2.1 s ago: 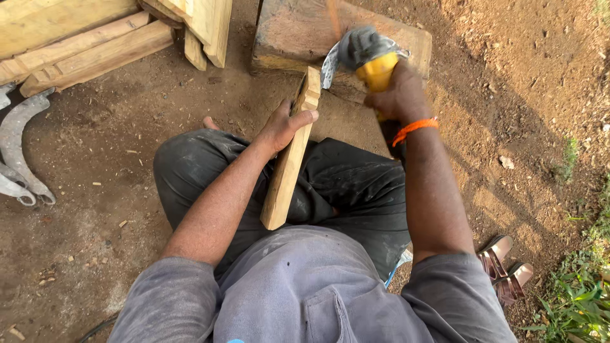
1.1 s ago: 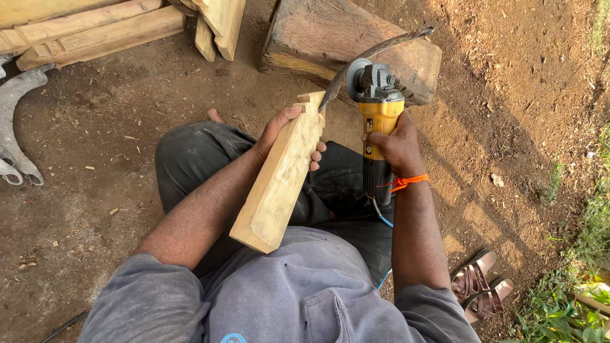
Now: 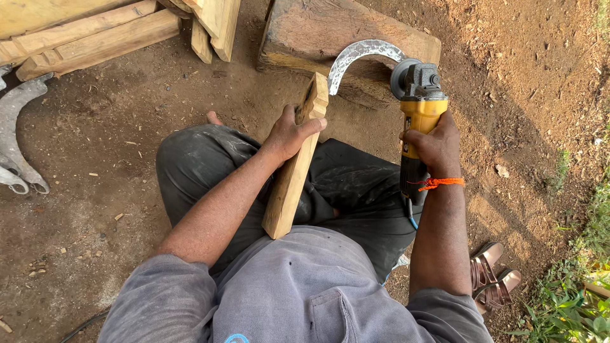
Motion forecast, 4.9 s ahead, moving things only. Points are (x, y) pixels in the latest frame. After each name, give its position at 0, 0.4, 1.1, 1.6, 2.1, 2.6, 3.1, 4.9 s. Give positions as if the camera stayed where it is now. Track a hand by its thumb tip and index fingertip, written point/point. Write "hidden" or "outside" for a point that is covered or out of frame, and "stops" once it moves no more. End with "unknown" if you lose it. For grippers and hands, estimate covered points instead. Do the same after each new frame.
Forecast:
yellow angle grinder: (421, 119) (427, 135) (421, 107) (395, 66) (398, 61) (433, 91) (449, 179) (437, 178)
wooden plank with curved metal blade: (300, 148) (304, 149) (279, 37) (223, 45) (224, 48) (224, 15) (269, 142) hidden
left hand: (323, 124)/(299, 109) (292, 149)/(323, 134) (304, 57)/(318, 21) (269, 8)/outside outside outside (210, 95)/(272, 119) unknown
right hand: (405, 134)/(424, 111) (412, 148)/(425, 125) (402, 126)/(424, 93) (383, 91)/(399, 56) (389, 87)/(410, 51) (418, 113)/(441, 82) (453, 180)/(440, 160) (439, 187)/(426, 163)

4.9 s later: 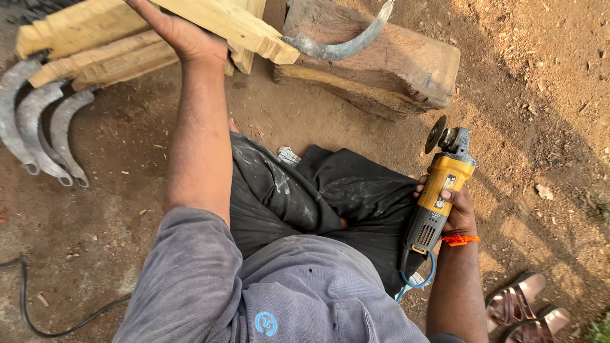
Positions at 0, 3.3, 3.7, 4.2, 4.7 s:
yellow angle grinder: (443, 183) (419, 98) (458, 120) (462, 104) (446, 100)
wooden plank with curved metal blade: hidden hidden (261, 31) (279, 35) (273, 41)
right hand: (444, 191)/(432, 168) (400, 113)/(422, 76) (438, 131)/(468, 104) (443, 123)/(461, 95) (438, 122)/(442, 97)

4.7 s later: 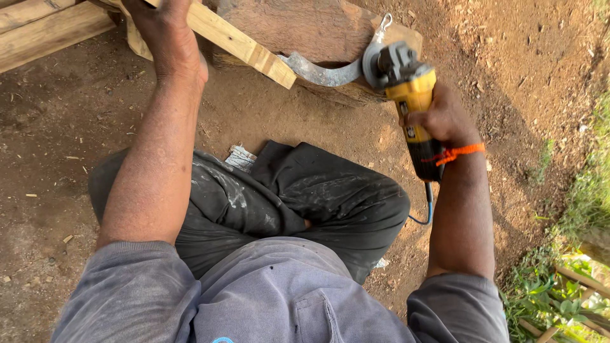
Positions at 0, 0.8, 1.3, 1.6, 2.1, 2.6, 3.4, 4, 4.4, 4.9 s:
yellow angle grinder: (414, 100) (409, 94) (398, 111) (402, 108) (393, 114) (428, 112) (411, 121) (413, 117) (412, 113) (397, 124)
wooden plank with curved metal blade: (221, 33) (224, 21) (226, 26) (222, 24) (219, 30) (233, 73) (228, 78) (229, 70) (232, 73) (234, 67)
left hand: outside outside outside outside outside (221, 45)/(181, 49) (215, 56)/(187, 51) (214, 47)/(182, 46) (221, 51)/(186, 47) (226, 48)/(186, 49)
right hand: (406, 124)/(410, 96) (393, 116)/(414, 82) (388, 124)/(414, 87) (390, 126)/(415, 92) (387, 128)/(414, 92) (411, 132)/(434, 103) (406, 135)/(409, 110) (398, 134)/(422, 109) (394, 137)/(423, 106) (381, 143)/(411, 116)

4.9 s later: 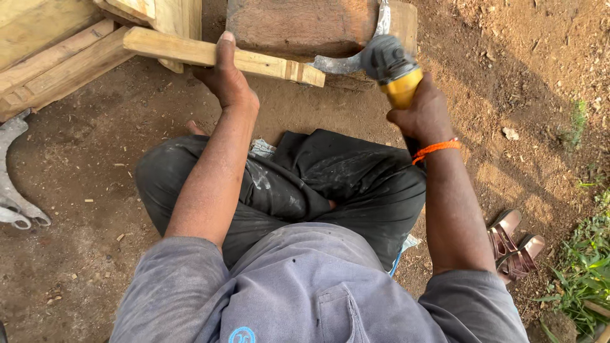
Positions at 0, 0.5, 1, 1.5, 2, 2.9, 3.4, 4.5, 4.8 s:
yellow angle grinder: (403, 91) (391, 96) (379, 88) (391, 95) (373, 94) (425, 65) (417, 43) (410, 56) (415, 45)
wooden plank with curved metal blade: (240, 60) (243, 59) (242, 57) (246, 57) (244, 54) (230, 30) (225, 28) stops
left hand: (229, 41)/(197, 52) (232, 40)/(196, 48) (233, 39)/(199, 46) (232, 38)/(197, 45) (233, 38)/(201, 38) outside outside stops
right hand: (390, 113)/(417, 81) (379, 117)/(407, 82) (368, 112)/(391, 74) (379, 116)/(399, 81) (370, 114)/(390, 77) (411, 87)/(436, 52) (400, 73)/(429, 35) stops

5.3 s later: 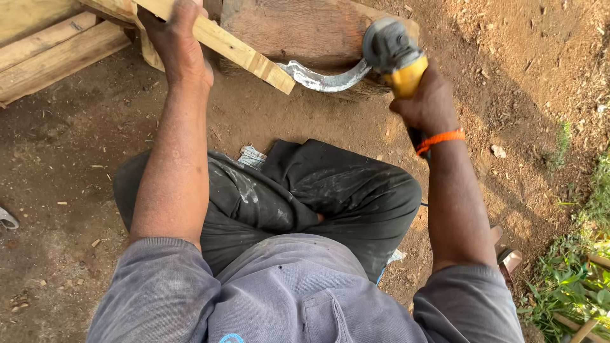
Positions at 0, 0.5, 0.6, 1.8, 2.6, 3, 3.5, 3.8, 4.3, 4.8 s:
yellow angle grinder: (407, 79) (412, 73) (414, 66) (410, 85) (387, 105) (380, 105) (364, 112) (356, 103) stops
wooden plank with curved metal blade: (221, 41) (225, 43) (221, 46) (224, 48) (226, 50) (228, 49) (228, 49) (234, 49) (232, 48) (227, 46)
left hand: (194, 5)/outside (193, 7)/outside (192, 7)/outside (197, 14)/outside (198, 16)/(163, 2) (203, 23)/(172, 9) (208, 23)/(174, 6) (214, 27)/(173, 6) (213, 25)/(171, 4) (208, 25)/(169, 4)
right hand: (394, 100)/(421, 61) (396, 96)/(431, 54) (398, 94)/(431, 54) (391, 111)/(421, 79) (372, 130)/(397, 97) (367, 133)/(389, 94) (353, 137)/(371, 89) (351, 132)/(370, 92) stops

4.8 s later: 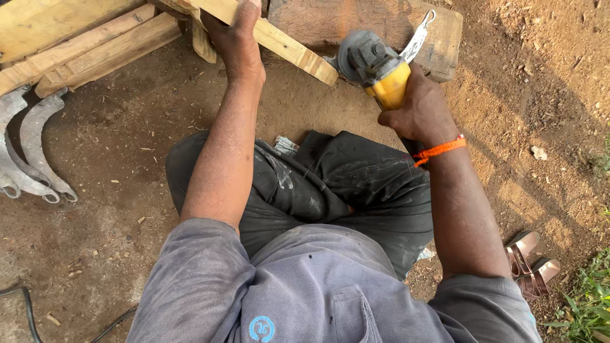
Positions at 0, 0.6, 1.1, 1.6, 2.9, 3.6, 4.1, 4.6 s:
yellow angle grinder: (392, 89) (422, 106) (397, 106) (389, 93) (446, 85) (429, 101) (453, 77) (456, 68)
left hand: (251, 12)/outside (252, 6)/outside (257, 9)/outside (255, 12)/outside (249, 1)/outside outside (250, 5)/outside (250, 3)/outside
right hand: (386, 119)/(406, 78) (414, 127)/(443, 92) (390, 130)/(413, 91) (383, 115)/(402, 81) (426, 107)/(458, 77) (415, 121)/(443, 92) (425, 100)/(462, 66) (439, 93)/(461, 65)

